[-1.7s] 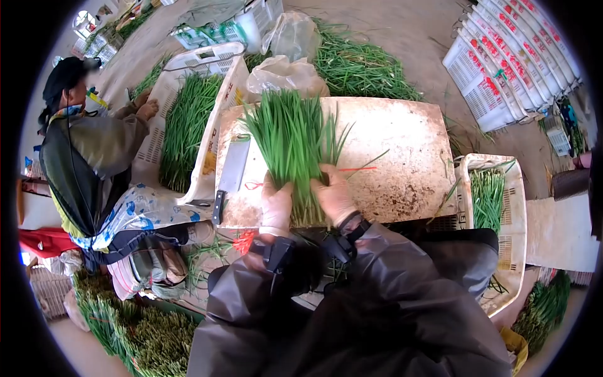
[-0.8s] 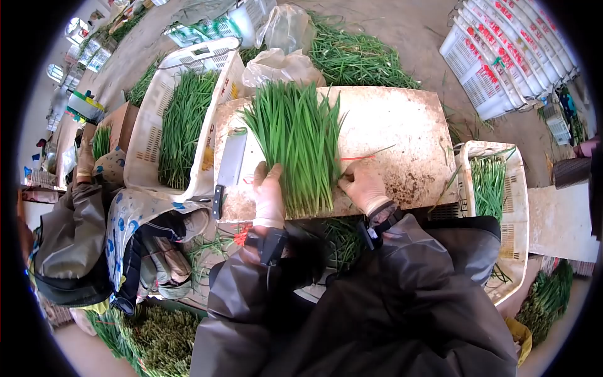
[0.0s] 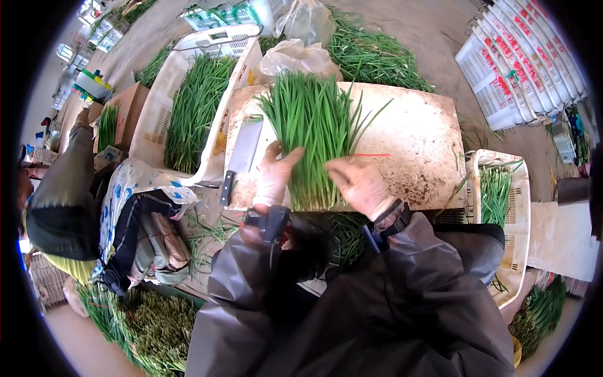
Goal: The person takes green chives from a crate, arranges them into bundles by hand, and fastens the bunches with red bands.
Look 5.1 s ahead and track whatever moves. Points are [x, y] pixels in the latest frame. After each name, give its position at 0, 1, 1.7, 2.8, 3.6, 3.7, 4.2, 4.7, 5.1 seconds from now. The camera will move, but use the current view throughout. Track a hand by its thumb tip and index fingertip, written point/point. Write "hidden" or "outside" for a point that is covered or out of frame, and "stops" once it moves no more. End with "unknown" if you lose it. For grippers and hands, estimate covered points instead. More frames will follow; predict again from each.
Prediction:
left hand: [300, 149]/[278, 141] [319, 160]/[280, 136] [311, 151]/[274, 137] [386, 192]/[381, 177] [389, 247]/[375, 255] [392, 255]/[381, 266] stops
right hand: [334, 174]/[329, 168] [324, 258]/[316, 256] [345, 176]/[349, 165] [437, 215]/[419, 214] [460, 291]/[467, 283] [457, 288]/[468, 278] [471, 286]/[471, 277] [467, 285]/[471, 281] [468, 286]/[471, 282]

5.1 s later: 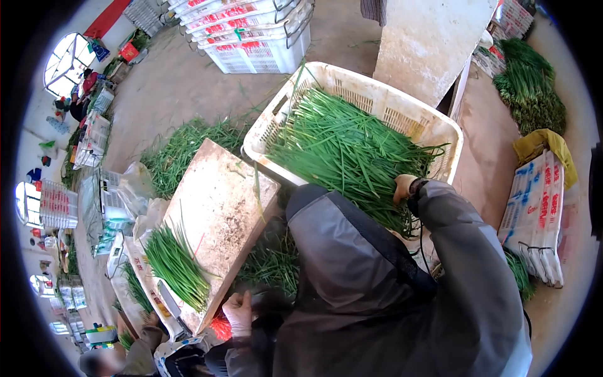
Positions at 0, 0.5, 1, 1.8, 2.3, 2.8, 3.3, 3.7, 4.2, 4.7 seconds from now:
handful of green chives: [363, 177] [357, 177] [360, 167] [381, 165] [295, 91] [192, 213] [215, 239] [210, 268] [215, 263] [202, 271]
left hand: [249, 292]/[245, 305] [248, 293]/[246, 303] [247, 293]/[243, 305] [247, 307]/[240, 315] [253, 303]/[246, 306] [261, 301]/[254, 295] [230, 285]/[242, 287] [228, 273]/[239, 263] [232, 273]/[238, 265] [235, 268]/[233, 262]
right hand: [395, 203]/[400, 191] [387, 213]/[394, 195] [406, 184]/[401, 171] [433, 160]/[422, 140] [350, 68]/[330, 44] [227, 245]/[222, 236] [246, 263]/[245, 262] [244, 288]/[244, 286] [250, 272]/[248, 265] [261, 309]/[234, 305]

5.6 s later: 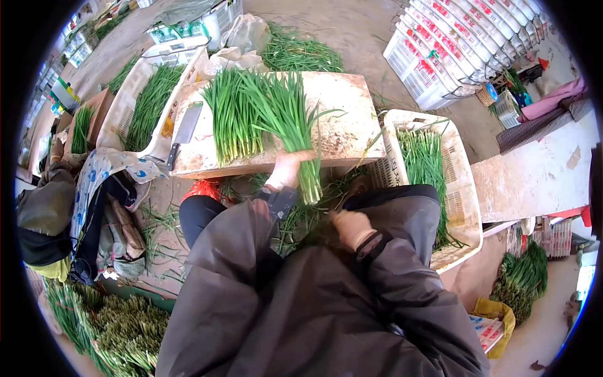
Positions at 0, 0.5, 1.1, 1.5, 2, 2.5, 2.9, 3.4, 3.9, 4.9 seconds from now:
handful of green chives: [293, 130] [298, 137] [309, 152] [310, 150] [306, 145] [303, 144] [301, 142] [297, 141] [296, 143] [313, 148]
left hand: [314, 154]/[311, 143] [317, 165]/[316, 156] [314, 163]/[321, 164] [320, 170]/[325, 167] [316, 168]/[317, 159] [314, 159]/[316, 154] [314, 156]/[314, 154] [309, 154]/[310, 153] [301, 154]/[306, 153] [312, 153]/[319, 155]
right hand: [340, 226]/[336, 219] [324, 200]/[325, 198] [327, 188]/[321, 184] [324, 191]/[316, 189] [325, 195]/[329, 192] [322, 194]/[324, 195] [311, 206]/[317, 199] [316, 228]/[320, 225] [332, 197]/[334, 197] [309, 201]/[310, 190]

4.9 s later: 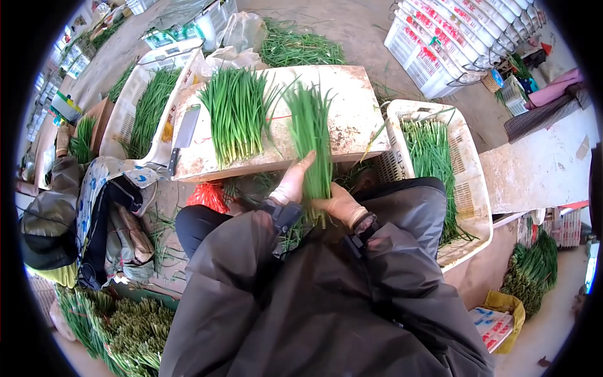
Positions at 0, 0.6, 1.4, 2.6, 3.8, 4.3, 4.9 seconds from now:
handful of green chives: [312, 146] [319, 146] [311, 146] [288, 136] [274, 127] [266, 123] [263, 124]
left hand: [311, 152]/[319, 152] [312, 168]/[317, 162] [312, 150]/[325, 152] [301, 150]/[305, 141] [295, 145]/[299, 134] [284, 140]/[287, 126] [277, 139]/[280, 128]
right hand: [310, 201]/[311, 189] [320, 188]/[318, 178] [324, 191]/[316, 178] [326, 238]/[330, 231] [322, 184]/[318, 185] [323, 204]/[327, 214] [311, 222]/[315, 222]

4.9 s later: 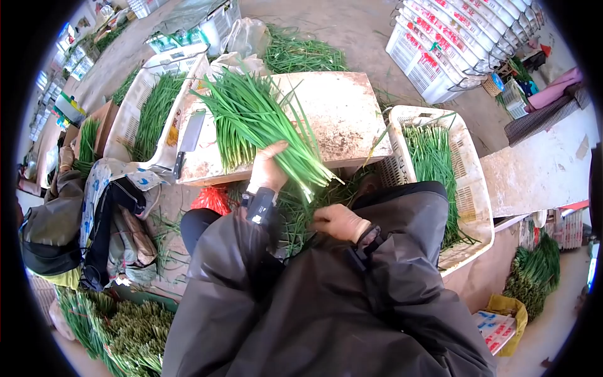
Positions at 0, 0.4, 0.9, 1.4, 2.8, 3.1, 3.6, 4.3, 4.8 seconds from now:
handful of green chives: [269, 130] [267, 129] [302, 120] [307, 97] [287, 129] [278, 123] [361, 98] [339, 87] [235, 113]
left hand: [283, 144]/[285, 134] [286, 145]/[288, 135] [321, 156]/[316, 135] [317, 135]/[315, 122] [307, 145]/[302, 128] [305, 145]/[305, 130] [235, 126]/[232, 125] [208, 129]/[210, 132] [219, 136]/[223, 137]
right hand: [315, 226]/[319, 226] [358, 164]/[339, 160] [322, 182]/[316, 153] [313, 141]/[312, 119] [302, 191]/[315, 146] [328, 180]/[336, 141] [381, 140]/[384, 119] [331, 103]/[332, 105] [232, 129]/[248, 125]

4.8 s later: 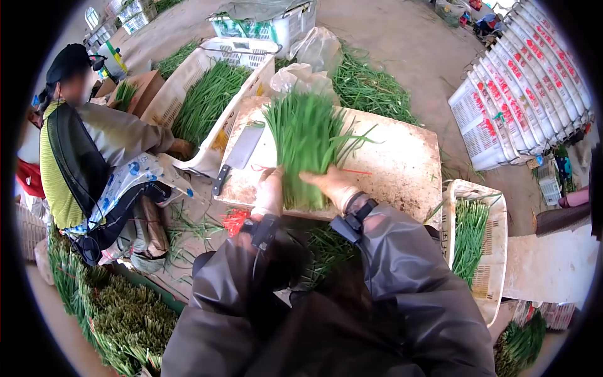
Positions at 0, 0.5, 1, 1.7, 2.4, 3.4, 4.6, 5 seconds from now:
large bunch of green chives: [291, 146] [298, 146] [308, 142] [314, 142] [313, 143] [316, 142] [345, 160] [347, 159]
thin red band: [351, 171] [351, 171] [351, 171] [351, 171] [351, 171] [351, 171] [353, 199] [349, 199]
left hand: [279, 166]/[282, 166] [292, 160]/[280, 161] [329, 179]/[285, 149] [327, 177]/[290, 147] [325, 176]/[288, 144] [330, 179]/[294, 143] [351, 206]/[324, 164] [359, 217]/[330, 168]
right hand: [302, 171]/[317, 166] [317, 163]/[321, 167] [321, 169]/[325, 166] [354, 146]/[358, 142] [325, 187]/[325, 185] [333, 181]/[332, 179] [345, 187]/[345, 188] [348, 189]/[344, 190]

